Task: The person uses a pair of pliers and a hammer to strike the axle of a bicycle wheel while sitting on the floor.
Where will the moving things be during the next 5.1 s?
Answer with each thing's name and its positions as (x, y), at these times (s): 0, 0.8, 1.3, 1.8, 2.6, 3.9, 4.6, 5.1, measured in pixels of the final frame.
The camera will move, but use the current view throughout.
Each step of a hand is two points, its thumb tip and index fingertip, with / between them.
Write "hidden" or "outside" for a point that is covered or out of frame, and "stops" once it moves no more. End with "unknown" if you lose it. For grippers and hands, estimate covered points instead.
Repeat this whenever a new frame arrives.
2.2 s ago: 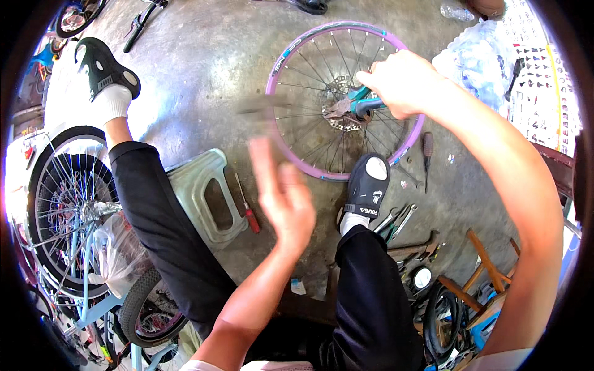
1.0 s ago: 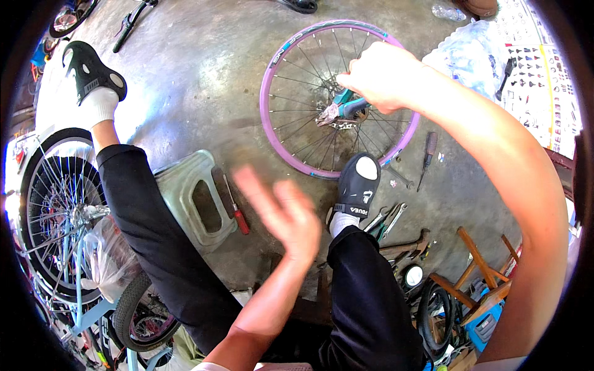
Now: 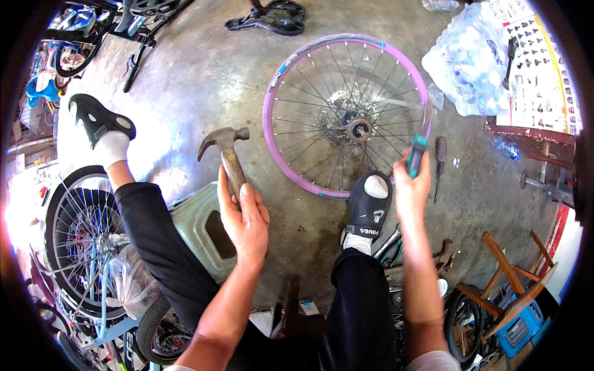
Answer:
claw hammer with wooden handle: (229, 158) (271, 155) (320, 125) (443, 132) (474, 112) hidden (369, 57) (351, 65)
teal-handled pliers: (419, 148) (393, 161) (394, 158) (393, 160) (388, 155) (383, 131) (379, 122) (374, 119)
thin metal rod: (394, 102) (381, 126) (380, 123) (377, 122) (372, 120) (353, 113) (348, 117) (344, 119)
left hand: (247, 186)/(224, 168) (278, 188)/(258, 164) (303, 169)/(303, 127) (421, 131)/(433, 120) (450, 112)/(446, 100) (419, 59)/(423, 42) (348, 71)/(353, 45) (322, 93)/(325, 61)
right hand: (397, 162)/(406, 154) (378, 174)/(388, 171) (379, 169)/(396, 163) (381, 170)/(398, 163) (377, 168)/(393, 164) (385, 162)/(401, 143) (393, 156)/(405, 134) (393, 153)/(402, 134)

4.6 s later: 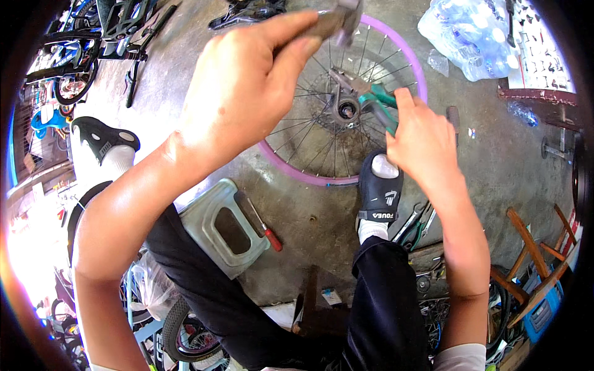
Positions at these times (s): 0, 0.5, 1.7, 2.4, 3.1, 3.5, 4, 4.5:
claw hammer with wooden handle: (329, 23) (311, 37) (182, 109) (250, 130) (203, 158) (209, 160) (220, 183) (232, 177)
teal-handled pliers: (373, 96) (366, 93) (340, 102) (337, 103) (329, 109) (335, 113) (330, 120) (391, 102)
left hand: (306, 43)/(309, 15) (283, 75)/(283, 40) (222, 149)/(189, 122) (262, 169)/(240, 145) (242, 179)/(209, 163) (237, 186)/(214, 175) (258, 197)/(237, 187) (245, 199)/(239, 187)
right hand: (394, 132)/(405, 105) (393, 128)/(401, 106) (392, 111)/(380, 90) (390, 102)/(375, 85) (373, 97)/(362, 87) (382, 100)/(359, 87) (361, 101)/(356, 93) (427, 120)/(421, 94)

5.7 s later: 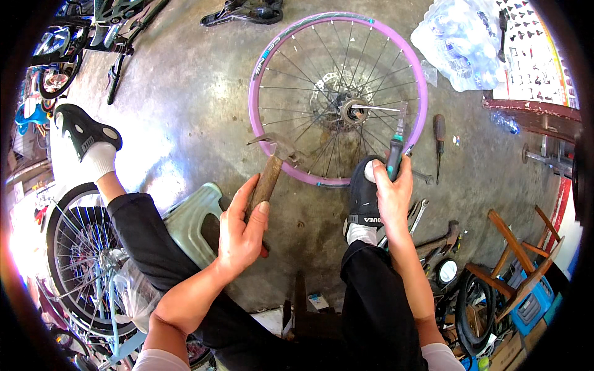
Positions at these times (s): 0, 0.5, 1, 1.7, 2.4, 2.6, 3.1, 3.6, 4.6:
claw hammer with wooden handle: (272, 170) (275, 169) (286, 118) (479, 73) (424, 58) (433, 22) (316, 80) (253, 83) (244, 126)
teal-handled pliers: (396, 144) (400, 143) (394, 129) (387, 131) (376, 119) (376, 111) (363, 110) (355, 104) (338, 105)
left hand: (263, 205)/(256, 178) (267, 204)/(259, 178) (272, 181)/(257, 130) (460, 75)/(468, 60) (401, 62)/(407, 51) (397, 48)/(400, 23) (286, 118)/(289, 76) (251, 140)/(232, 105) (265, 171)/(241, 143)
right hand: (376, 163)/(390, 158) (378, 160)/(397, 153) (374, 148)/(399, 139) (371, 147)/(396, 136) (373, 145)/(396, 124) (378, 142)/(398, 119) (389, 142)/(394, 104) (395, 134)/(390, 96) (386, 125)/(371, 96)

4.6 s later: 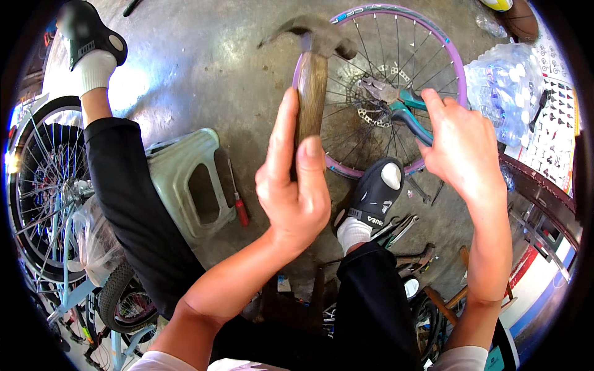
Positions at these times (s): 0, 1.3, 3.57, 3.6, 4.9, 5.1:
claw hammer with wooden handle: (313, 79) (347, 113) (351, 166) (352, 165) (327, 79) (341, 80)
teal-handled pliers: (401, 102) (402, 116) (398, 143) (401, 144) (436, 150) (439, 144)
bicycle wheel with purple rim: (381, 94) (381, 94) (387, 91) (391, 91) (404, 100) (404, 100)
left hand: (317, 139)/(299, 96) (333, 162)/(322, 124) (365, 204)/(355, 189) (370, 203)/(360, 188) (323, 131)/(313, 117) (331, 133)/(321, 121)
right hand: (437, 141)/(437, 110) (435, 157)/(434, 110) (433, 155)/(423, 128) (434, 156)/(424, 129) (418, 166)/(437, 156) (421, 164)/(443, 151)

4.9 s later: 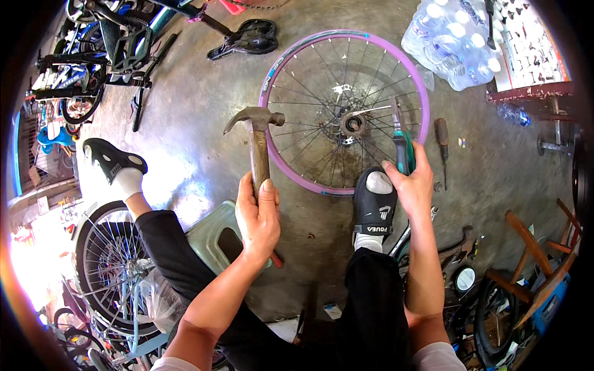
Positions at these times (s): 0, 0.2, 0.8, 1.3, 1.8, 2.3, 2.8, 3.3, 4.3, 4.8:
claw hammer with wooden handle: (258, 144) (266, 139) (278, 122) (258, 113) (356, 72) (357, 72) (333, 58) (400, 65) (386, 30) (357, 56)
teal-handled pliers: (401, 139) (397, 132) (397, 112) (399, 108) (401, 108) (393, 109) (395, 114) (389, 110) (385, 108) (379, 105)
thin metal rod: (373, 109) (368, 107) (359, 103) (366, 99) (371, 96) (365, 102) (359, 107) (350, 106) (350, 102) (345, 106)
left hand: (268, 181)/(265, 172) (272, 180)/(270, 173) (277, 165)/(275, 157) (304, 129)/(298, 126) (367, 105)/(364, 99) (368, 106)/(363, 98) (327, 82)/(313, 70) (387, 71)/(386, 45) (365, 52)/(372, 21) (331, 72)/(337, 46)
right hand: (388, 163)/(407, 143) (388, 160)/(406, 136) (405, 144)/(407, 111) (405, 134)/(404, 104) (408, 133)/(407, 101) (404, 136)/(401, 100) (400, 135)/(403, 111) (399, 133)/(400, 109) (400, 130)/(397, 106) (403, 127)/(397, 104)

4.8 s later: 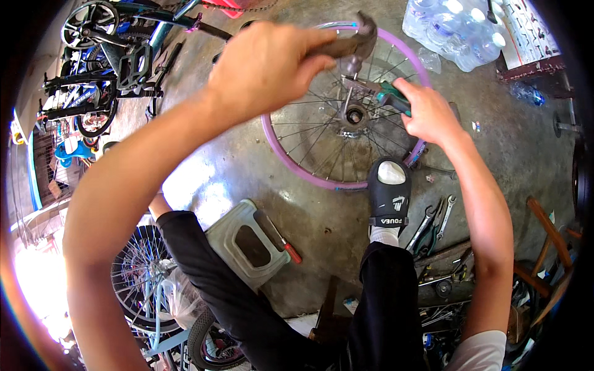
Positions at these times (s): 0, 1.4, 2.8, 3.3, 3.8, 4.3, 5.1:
claw hammer with wooden handle: (345, 45) (259, 25) (248, 61) (222, 84) (269, 95) (214, 90) (256, 135)
teal-handled pliers: (382, 93) (374, 84) (351, 72) (340, 73) (348, 74) (342, 80) (324, 95)
thin metal rod: (348, 97) (343, 98) (334, 102) (328, 104) (340, 106) (334, 110) (327, 121)
left hand: (320, 65)/(324, 38) (272, 37)/(264, 21) (242, 88)/(234, 68) (229, 113)/(214, 98) (258, 118)/(253, 101) (221, 115)/(214, 101) (275, 165)/(259, 145)
right hand: (410, 114)/(401, 90) (410, 96)/(392, 78) (391, 65)/(367, 62) (381, 59)/(358, 59) (389, 57)/(365, 57) (383, 61)/(357, 62) (356, 80)/(341, 75)

